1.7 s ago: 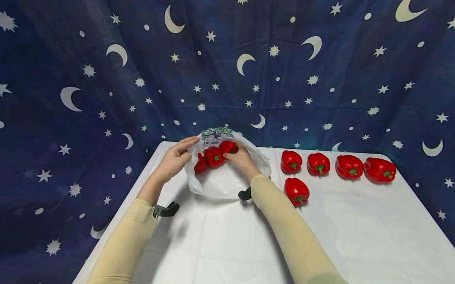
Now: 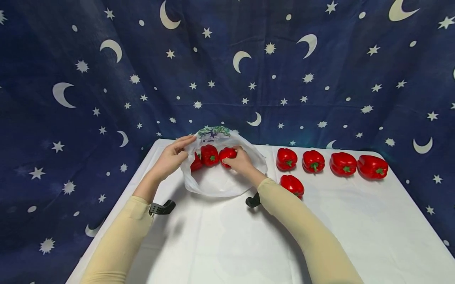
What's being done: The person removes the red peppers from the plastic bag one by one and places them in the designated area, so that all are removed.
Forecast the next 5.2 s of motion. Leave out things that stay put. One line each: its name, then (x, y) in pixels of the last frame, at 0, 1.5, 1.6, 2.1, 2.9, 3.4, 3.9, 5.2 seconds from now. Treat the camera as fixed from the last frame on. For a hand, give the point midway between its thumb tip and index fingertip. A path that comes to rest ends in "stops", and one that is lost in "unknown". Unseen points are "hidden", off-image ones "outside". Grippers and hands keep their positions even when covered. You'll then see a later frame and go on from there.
red bell pepper: (227, 157) (228, 171) (228, 171) (228, 171) (229, 170) (230, 171) (235, 174) (294, 179)
right hand: (230, 154) (229, 164) (229, 164) (229, 164) (228, 165) (230, 166) (235, 169) (299, 173)

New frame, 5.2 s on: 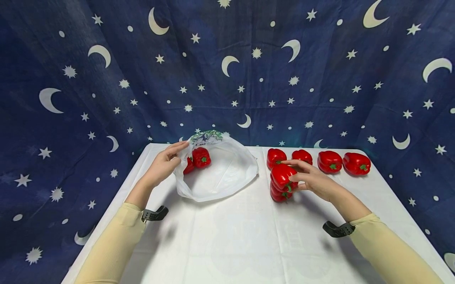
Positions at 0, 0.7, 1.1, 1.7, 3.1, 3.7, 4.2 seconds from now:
red bell pepper: (284, 177) (303, 181) (310, 184) (310, 188) stops
right hand: (288, 171) (308, 173) (316, 177) (314, 180) (310, 184) (313, 183) (317, 182)

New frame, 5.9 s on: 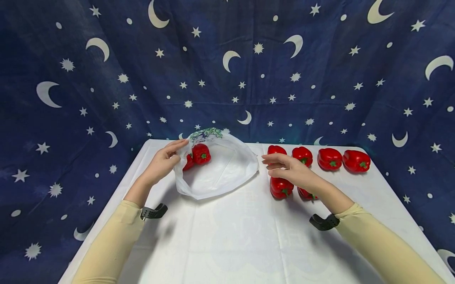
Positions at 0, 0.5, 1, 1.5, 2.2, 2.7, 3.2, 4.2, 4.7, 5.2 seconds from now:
red bell pepper: (201, 154) (201, 154) (201, 154) (201, 154) (201, 154) (200, 153) (200, 153) (207, 161) (212, 171) (212, 172)
right hand: (267, 166) (240, 168) (222, 164) (213, 159) (207, 151) (203, 149) (201, 149) (207, 157) (212, 168) (211, 168)

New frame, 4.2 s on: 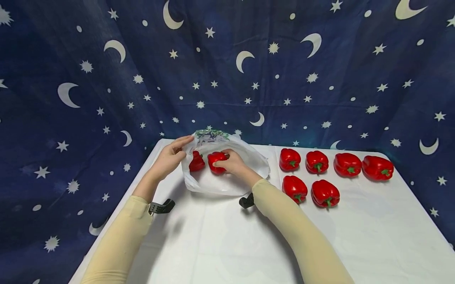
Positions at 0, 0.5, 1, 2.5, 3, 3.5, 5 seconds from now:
red bell pepper: (218, 163) (222, 173) (223, 174) (251, 172) (281, 171) (312, 174) (360, 190)
right hand: (218, 158) (222, 169) (222, 169) (253, 168) (286, 167) (320, 169) (368, 185)

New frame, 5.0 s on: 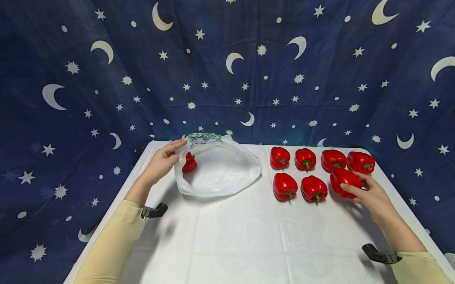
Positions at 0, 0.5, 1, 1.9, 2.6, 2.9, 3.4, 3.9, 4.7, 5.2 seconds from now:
right hand: (353, 179) (355, 183) (355, 184) (355, 184) (363, 168) (344, 160) (290, 165) (250, 168) (214, 167) (198, 161)

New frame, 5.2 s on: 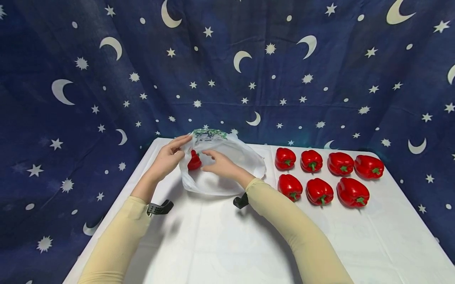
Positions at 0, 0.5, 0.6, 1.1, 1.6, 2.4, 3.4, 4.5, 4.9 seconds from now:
red bell pepper: (194, 162) (190, 160) (189, 160) (190, 160) (193, 162) (211, 171) (208, 173) (231, 176) (254, 172)
white plastic bag: (221, 163) (217, 162) (217, 162) (215, 164) (214, 165) (214, 169) stops
left hand: (189, 144) (180, 142) (179, 142) (177, 143) (178, 145) (180, 149) (182, 151) (185, 153) (185, 153)
right hand: (203, 159) (196, 156) (196, 156) (191, 156) (195, 159) (212, 169) (210, 172) (232, 176) (258, 171)

